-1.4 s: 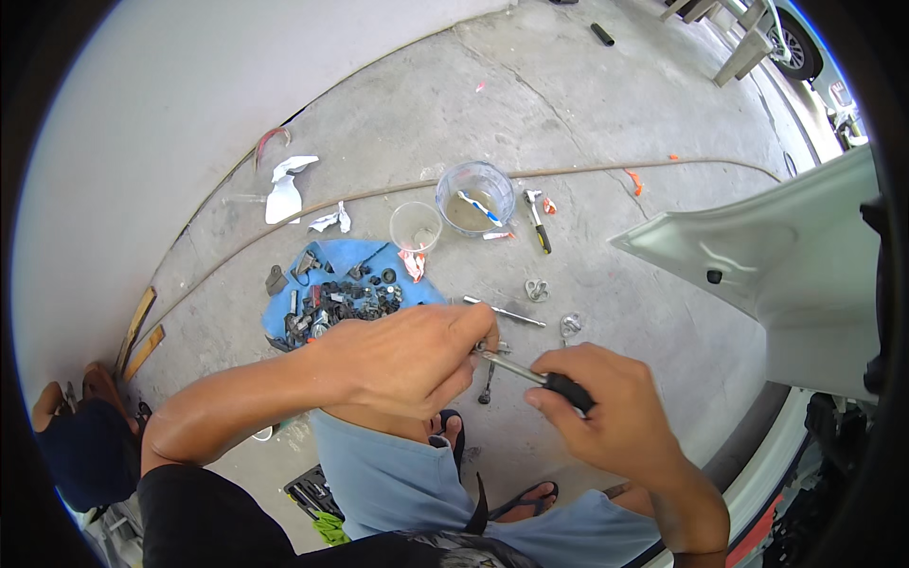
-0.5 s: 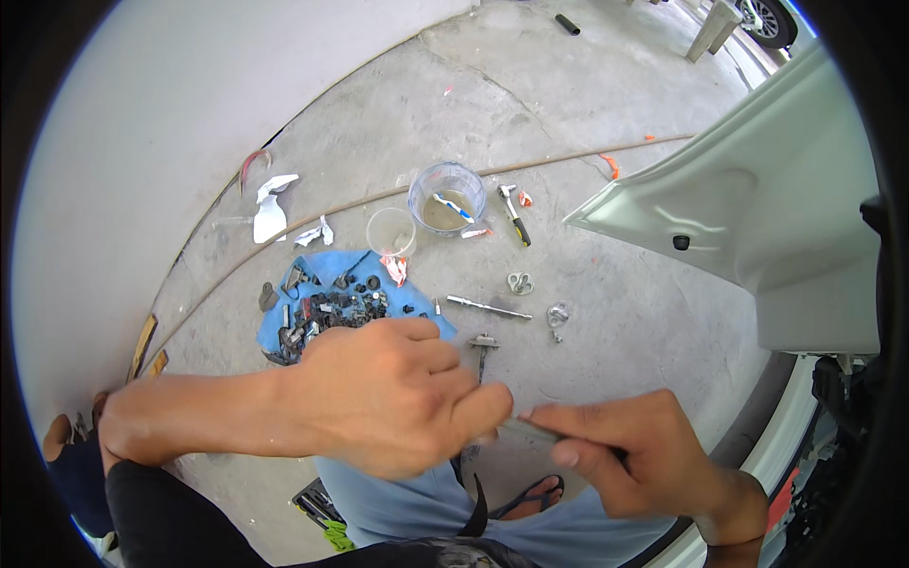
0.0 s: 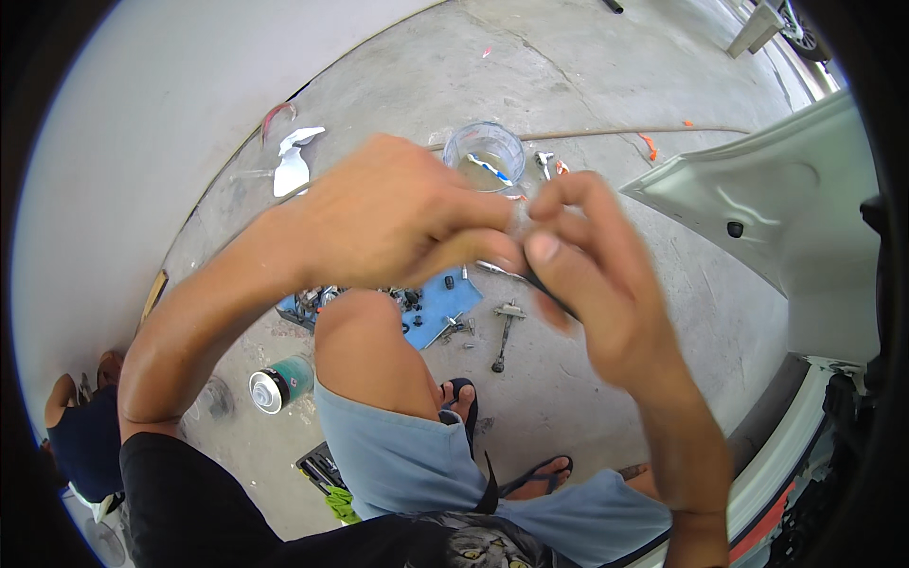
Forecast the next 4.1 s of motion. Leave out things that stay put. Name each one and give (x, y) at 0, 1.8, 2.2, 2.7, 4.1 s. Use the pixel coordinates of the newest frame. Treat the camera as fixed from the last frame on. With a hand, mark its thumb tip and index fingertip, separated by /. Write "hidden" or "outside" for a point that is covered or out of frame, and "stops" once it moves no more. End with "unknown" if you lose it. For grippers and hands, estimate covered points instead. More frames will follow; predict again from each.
black-grip T-handle screwdriver: (547, 291) (607, 344) (604, 467) (605, 434) (636, 469)
left hand: (504, 268)/(476, 243) (604, 336)/(583, 331) (607, 459)/(567, 456) (608, 457)/(577, 431) (630, 489)/(601, 455)
right hand: (554, 241)/(542, 235) (660, 330)/(652, 338) (648, 470)/(656, 460) (663, 430)/(646, 428) (691, 446)/(688, 439)

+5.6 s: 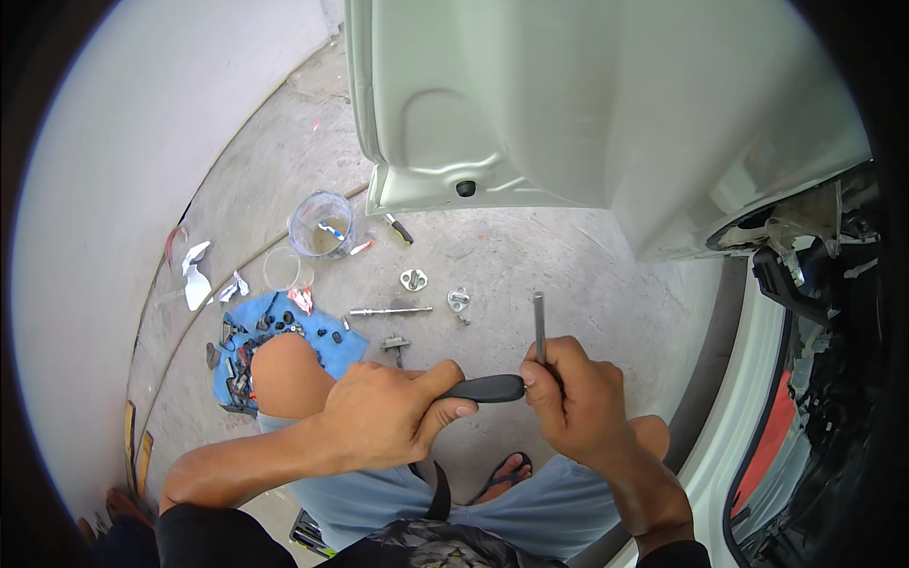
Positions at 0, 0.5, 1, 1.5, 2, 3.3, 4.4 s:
black-grip T-handle screwdriver: (469, 389) (485, 406) (494, 414) (599, 412) (646, 421) (656, 420) hidden
left hand: (474, 413)/(442, 395) (489, 424)/(455, 413) (494, 431)/(467, 426) (476, 323)/(469, 311) (460, 326)/(457, 314) (428, 288)/(435, 302) unknown
right hand: (522, 370)/(529, 366) (519, 386)/(519, 364) (551, 434)/(522, 391) (626, 413)/(619, 412) (675, 425)/(667, 422) (684, 427)/(674, 422) unknown

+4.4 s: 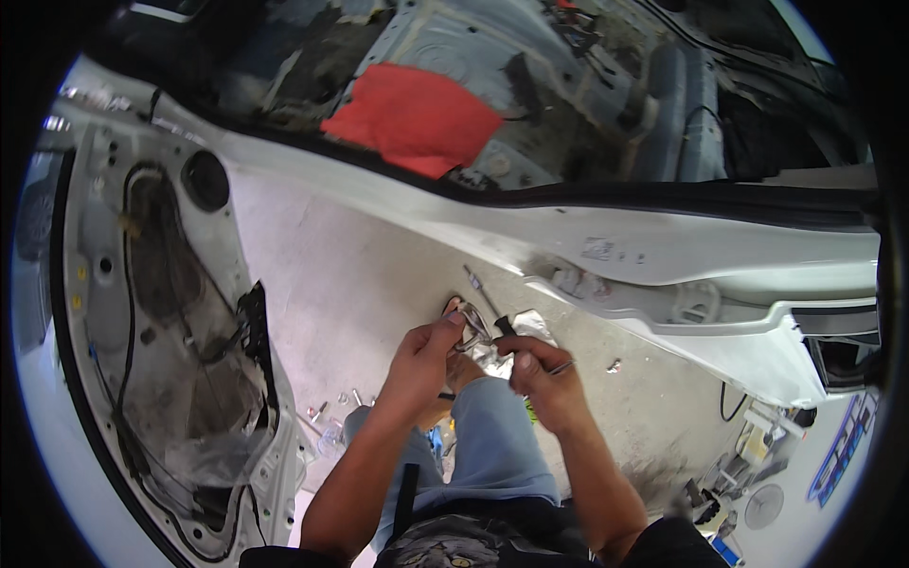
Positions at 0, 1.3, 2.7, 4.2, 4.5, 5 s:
black-grip T-handle screwdriver: (504, 327) (633, 317) (534, 360) (527, 379) (539, 399) (554, 326)
silver door latch striker: (463, 321) (611, 262) (529, 336) (555, 273) (597, 265) (616, 271)
left hand: (454, 315)/(465, 344) (609, 264)/(588, 278) (527, 270)/(536, 295) (551, 273)/(557, 263) (600, 267)/(606, 253) (605, 269)/(613, 255)
right hand: (515, 354)/(498, 346) (599, 348)/(635, 301) (519, 345)/(515, 349) (526, 388)/(540, 374) (556, 335)/(546, 333) (604, 279)/(584, 269)

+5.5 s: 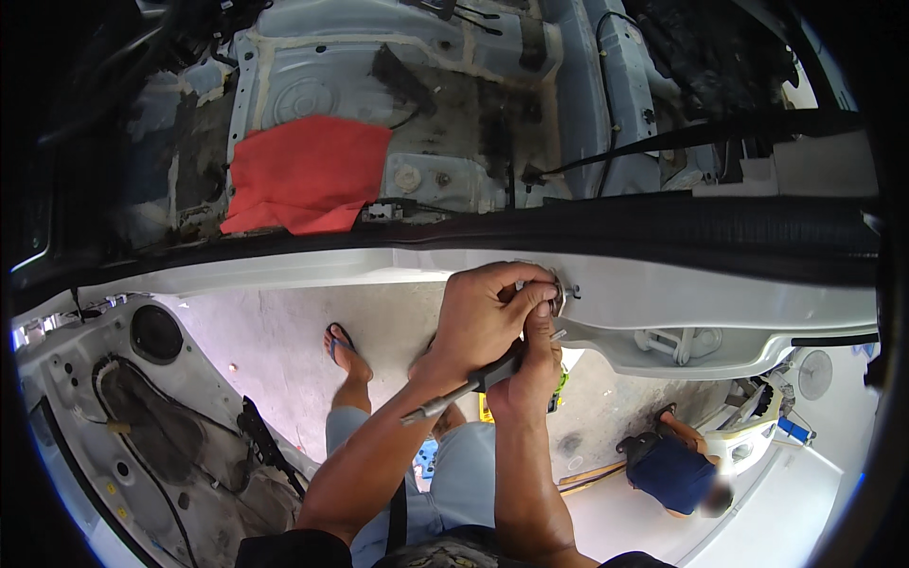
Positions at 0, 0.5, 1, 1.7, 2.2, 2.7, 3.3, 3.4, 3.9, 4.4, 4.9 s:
left hand: (545, 292)/(542, 282) (563, 292)/(554, 281) (560, 301)/(557, 284) (550, 302)/(541, 280) (552, 299)/(540, 286) (552, 302)/(544, 283) (546, 293)/(543, 274) (548, 296)/(546, 280) (543, 296)/(541, 278) (536, 305)/(526, 290) (547, 304)/(544, 295)
right hand: (547, 305)/(522, 293) (557, 307)/(533, 291) (547, 312)/(523, 294) (545, 307)/(517, 302) (545, 312)/(512, 325) (541, 313)/(506, 323) (544, 309)/(517, 303) (539, 312)/(514, 295) (545, 308)/(512, 310) (530, 313)/(502, 314) (547, 315)/(513, 315)

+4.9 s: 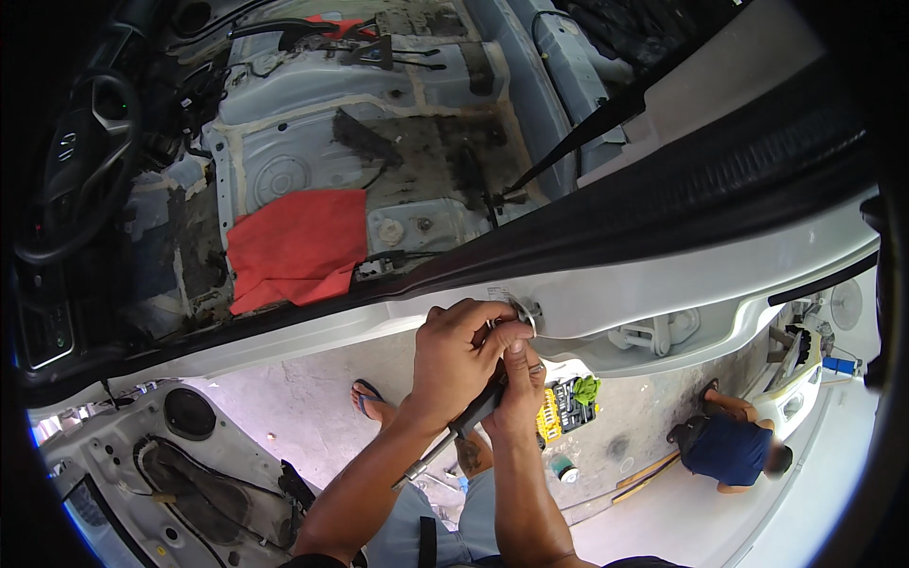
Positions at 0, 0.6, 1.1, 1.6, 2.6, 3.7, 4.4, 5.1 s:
left hand: (517, 326)/(511, 318) (519, 319)/(514, 303) (522, 321)/(517, 301) (524, 322)/(516, 309) (523, 326)/(512, 316) (526, 324)/(520, 307) stops
right hand: (524, 335)/(492, 342) (520, 331)/(492, 324) (520, 332)/(494, 321) (521, 329)/(494, 326) (519, 334)/(495, 332) (523, 332)/(496, 342) (524, 331)/(498, 339) (523, 333)/(497, 325)

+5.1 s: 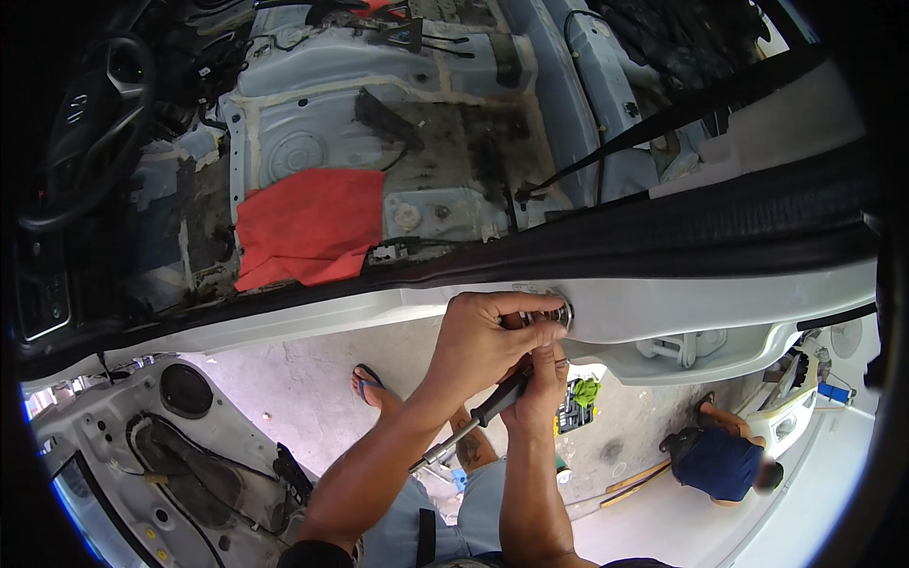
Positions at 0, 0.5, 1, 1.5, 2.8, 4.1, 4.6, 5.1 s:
black-grip T-handle screwdriver: (490, 408) (493, 411) (494, 414) (506, 411) (502, 418) (540, 408) (554, 411) (552, 418)
left hand: (557, 325)/(552, 304) (559, 324)/(553, 306) (560, 329)/(548, 316) (546, 326)/(534, 310) (555, 329)/(546, 309) (498, 329)/(494, 313) (527, 311)/(535, 296) (537, 323)/(542, 306)
right hand: (547, 333)/(521, 322) (550, 334)/(527, 313) (547, 335)/(528, 312) (555, 332)/(530, 309) (549, 333)/(515, 310) (557, 325)/(535, 316) (566, 331)/(550, 312) (570, 341)/(547, 320)

